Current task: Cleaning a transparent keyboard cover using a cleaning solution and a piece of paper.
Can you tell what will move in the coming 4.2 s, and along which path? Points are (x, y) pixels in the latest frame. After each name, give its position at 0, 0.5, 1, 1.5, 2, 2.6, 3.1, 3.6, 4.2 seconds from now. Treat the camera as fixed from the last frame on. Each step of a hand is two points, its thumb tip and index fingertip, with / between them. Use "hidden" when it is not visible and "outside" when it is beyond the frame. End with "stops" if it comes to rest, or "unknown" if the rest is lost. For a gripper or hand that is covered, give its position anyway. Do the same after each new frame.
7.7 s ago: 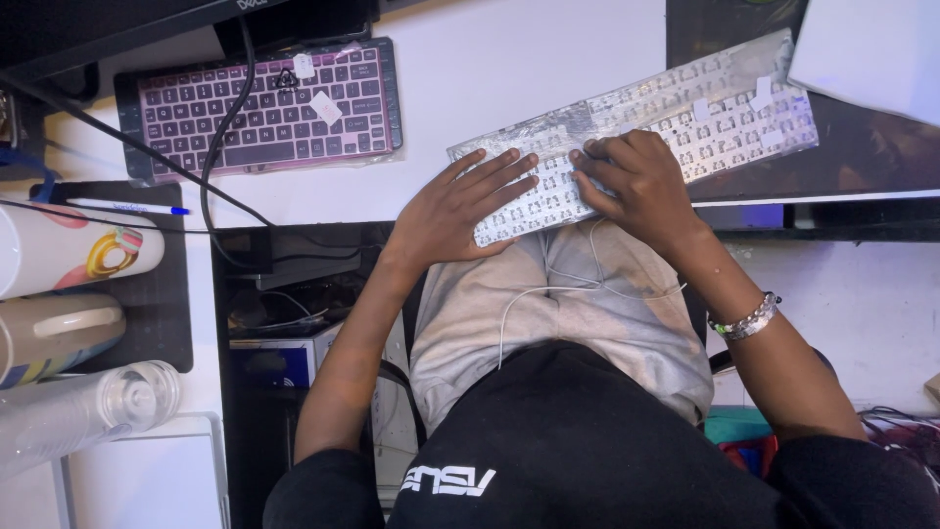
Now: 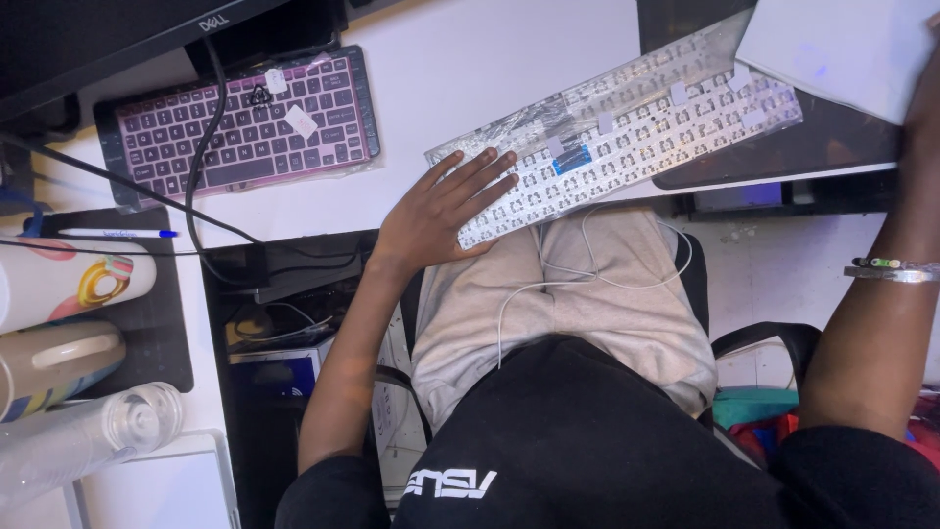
left hand: (505, 239)/(521, 177) (505, 240)/(521, 179) (507, 265)/(510, 166) (504, 249)/(508, 168) (496, 240)/(499, 184) (493, 239)/(494, 196) stops

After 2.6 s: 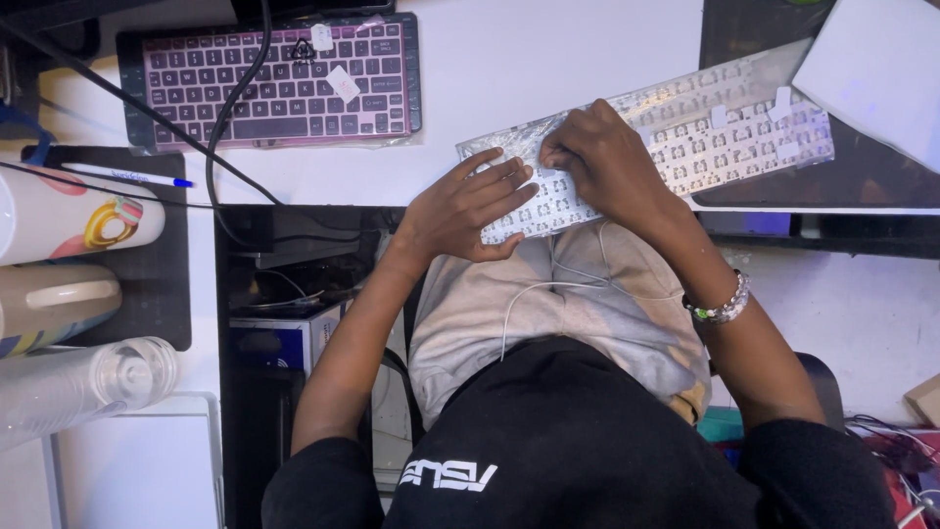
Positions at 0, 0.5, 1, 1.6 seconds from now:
right hand: (550, 154)/(549, 163) (545, 160)/(545, 155) (544, 159)/(540, 147) (547, 186)/(543, 175)

